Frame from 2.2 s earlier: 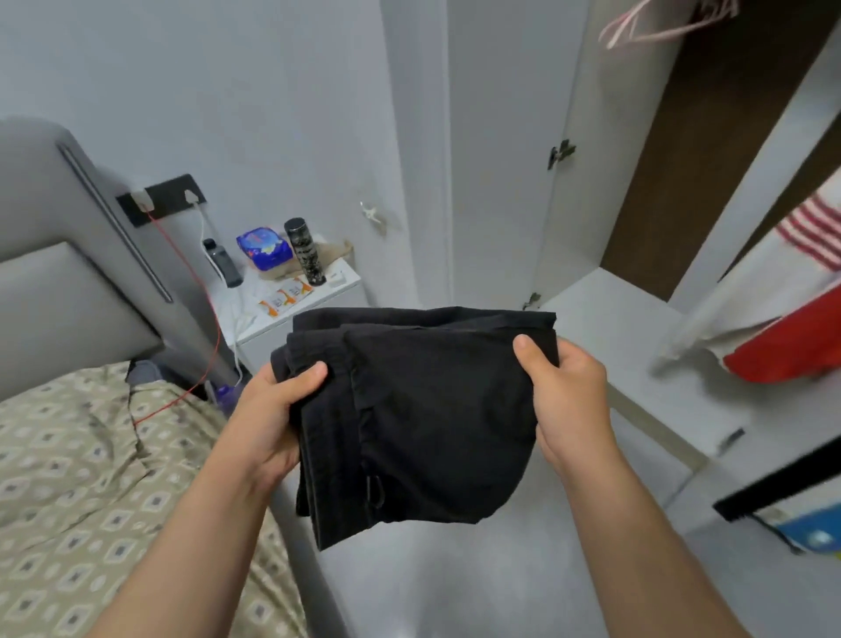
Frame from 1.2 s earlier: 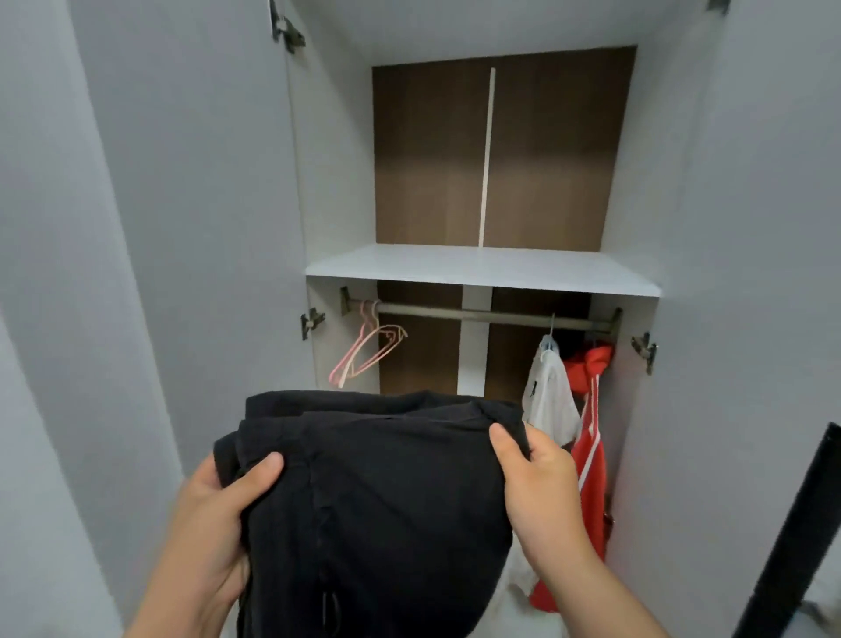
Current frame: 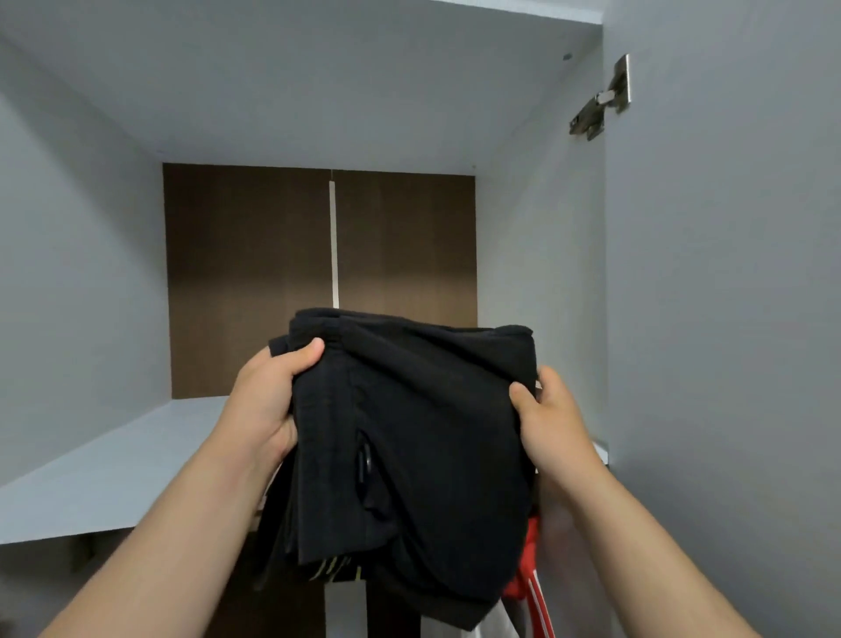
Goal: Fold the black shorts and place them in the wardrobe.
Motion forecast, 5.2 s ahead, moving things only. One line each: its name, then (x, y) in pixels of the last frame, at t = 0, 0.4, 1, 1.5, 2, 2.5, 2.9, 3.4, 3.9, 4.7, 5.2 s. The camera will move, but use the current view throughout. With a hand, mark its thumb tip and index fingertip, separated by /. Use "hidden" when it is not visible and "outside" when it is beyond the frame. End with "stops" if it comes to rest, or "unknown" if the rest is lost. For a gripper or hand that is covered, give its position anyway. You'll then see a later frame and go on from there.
stack of folded black shorts and clothing: (407, 454) (419, 474) (423, 460) (433, 418) (432, 403) (441, 389) (441, 384) (437, 381) (441, 379) (433, 381) (433, 381)
left hand: (323, 348)/(324, 340) (356, 396)/(350, 409) (361, 445)/(372, 438) (408, 415)/(396, 388) (433, 440)/(395, 404) (450, 416)/(409, 394) (443, 405)/(408, 391) (439, 402)/(407, 389) (439, 398)/(408, 386) (387, 409)/(372, 395) (417, 485)/(419, 441)
right hand: (512, 381)/(503, 373) (487, 392)/(490, 396) (484, 429)/(478, 412) (466, 408)/(486, 426) (458, 425)/(492, 397) (466, 405)/(496, 386) (465, 397)/(493, 382) (459, 394)/(487, 379) (458, 391)/(484, 379) (445, 390)/(440, 381) (481, 515)/(482, 484)

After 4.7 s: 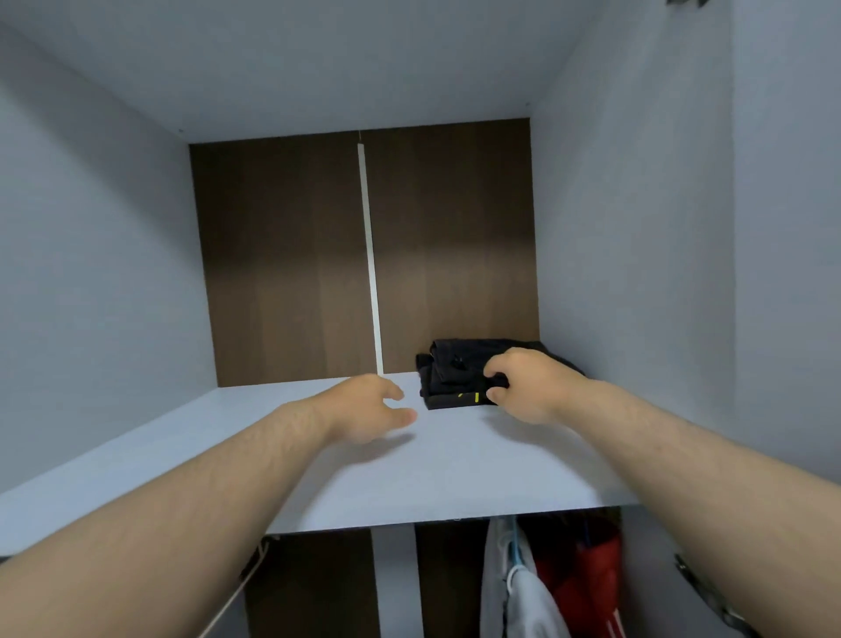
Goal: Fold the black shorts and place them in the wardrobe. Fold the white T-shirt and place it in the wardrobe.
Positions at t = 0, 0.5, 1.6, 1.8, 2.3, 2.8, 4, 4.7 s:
left hand: (413, 409)/(400, 390) (433, 533)/(441, 464) unknown
right hand: (488, 384)/(483, 372) (527, 591)/(530, 533) unknown

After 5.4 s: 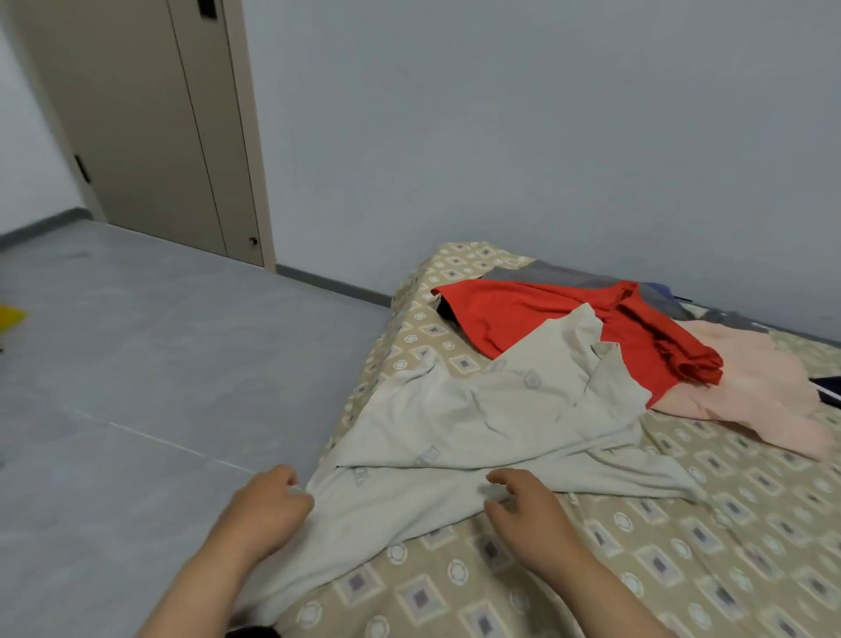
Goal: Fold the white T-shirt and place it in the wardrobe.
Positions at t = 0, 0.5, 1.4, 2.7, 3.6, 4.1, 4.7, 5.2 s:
white T-shirt: (493, 434) (488, 430) (480, 476) (455, 457) (448, 496) (457, 496) (476, 458) (503, 569)
left hand: (301, 496)/(299, 494) (369, 467)/(365, 438) (345, 470)/(334, 446) (322, 419)/(324, 438) (439, 443)/(433, 390) (421, 437)/(411, 441) (365, 377)/(379, 377) (343, 336)/(371, 373)
right hand: (487, 497)/(484, 471) (523, 454)/(517, 418) (486, 506)/(478, 486) (498, 425)/(494, 392) (493, 447)/(474, 428) (526, 444)/(503, 426) (623, 405)/(615, 398) (715, 564)/(745, 597)

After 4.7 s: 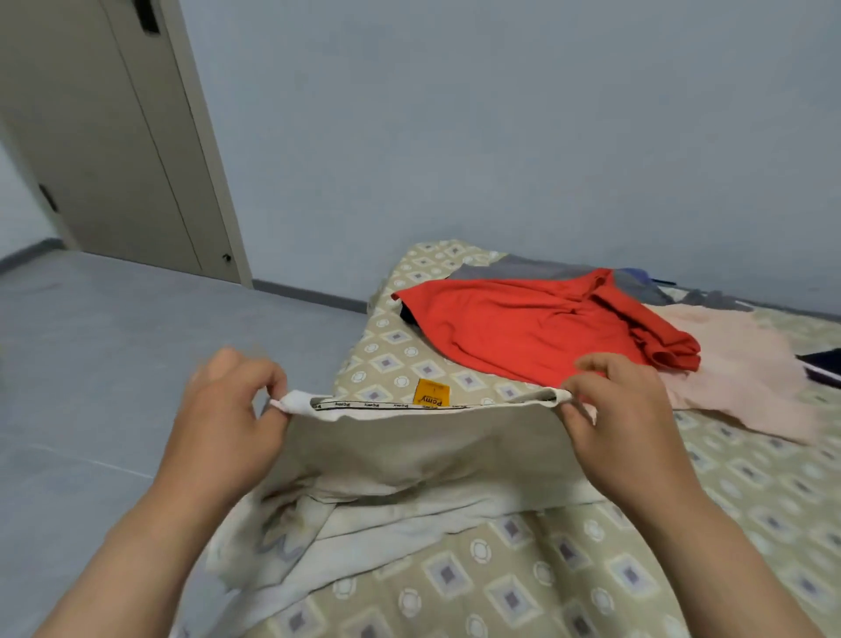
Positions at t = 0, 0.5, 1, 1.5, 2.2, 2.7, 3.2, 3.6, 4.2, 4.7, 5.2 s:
white T-shirt: (414, 480) outside hidden outside (319, 578) (417, 302) hidden hidden hidden hidden hidden
left hand: (279, 402)/(284, 403) (164, 373)/(176, 419) unknown
right hand: (569, 409)/(559, 403) outside (231, 458)/(147, 230) (354, 300)/(328, 303) (670, 116)/(691, 31) unknown

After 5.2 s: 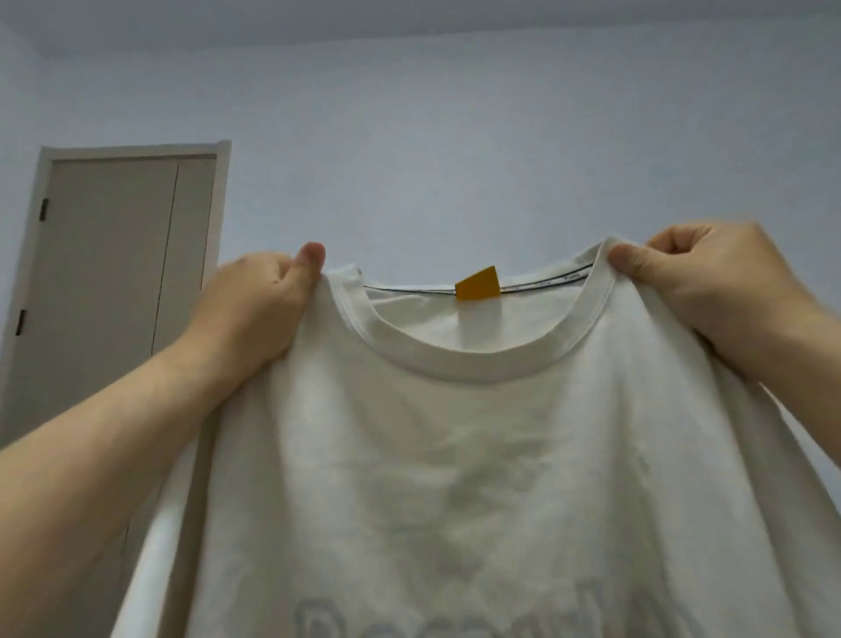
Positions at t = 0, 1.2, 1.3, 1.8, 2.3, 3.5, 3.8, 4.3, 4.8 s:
white T-shirt: (473, 500) outside outside outside outside outside outside outside outside
left hand: (324, 237)/(282, 300) outside outside outside outside outside outside outside outside
right hand: (605, 242)/(630, 273) outside outside outside outside outside outside outside outside

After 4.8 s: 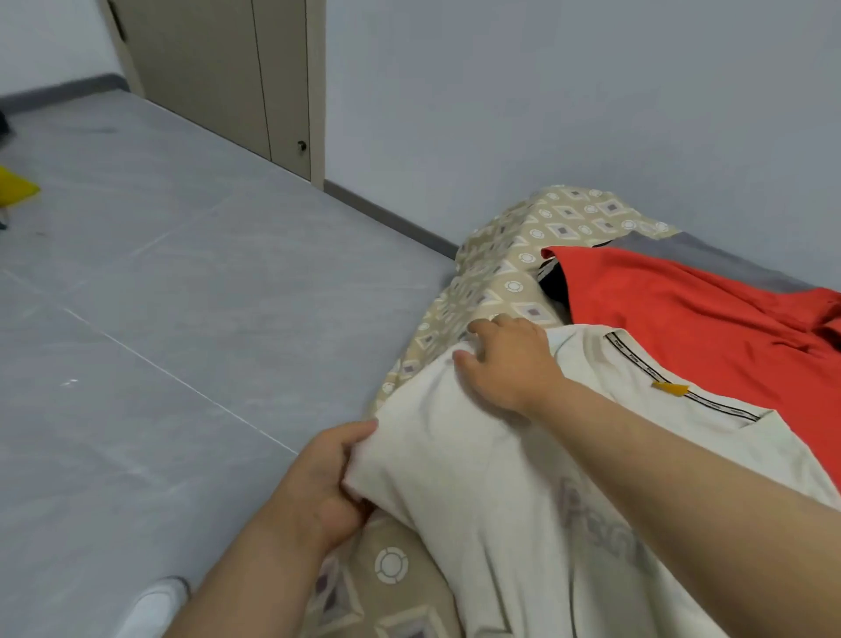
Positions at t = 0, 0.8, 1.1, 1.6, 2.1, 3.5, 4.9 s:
white T-shirt: (591, 506) (586, 513) (580, 502) (579, 501) (607, 523) (772, 594) outside
left hand: (383, 422)/(408, 424) (383, 432)/(386, 425) (370, 418)/(362, 410) (363, 440)/(373, 432) (378, 447)/(380, 440) outside outside
right hand: (466, 349)/(473, 341) (470, 321)/(466, 330) (493, 325)/(486, 343) (518, 326)/(527, 348) (530, 403)/(533, 371) outside outside

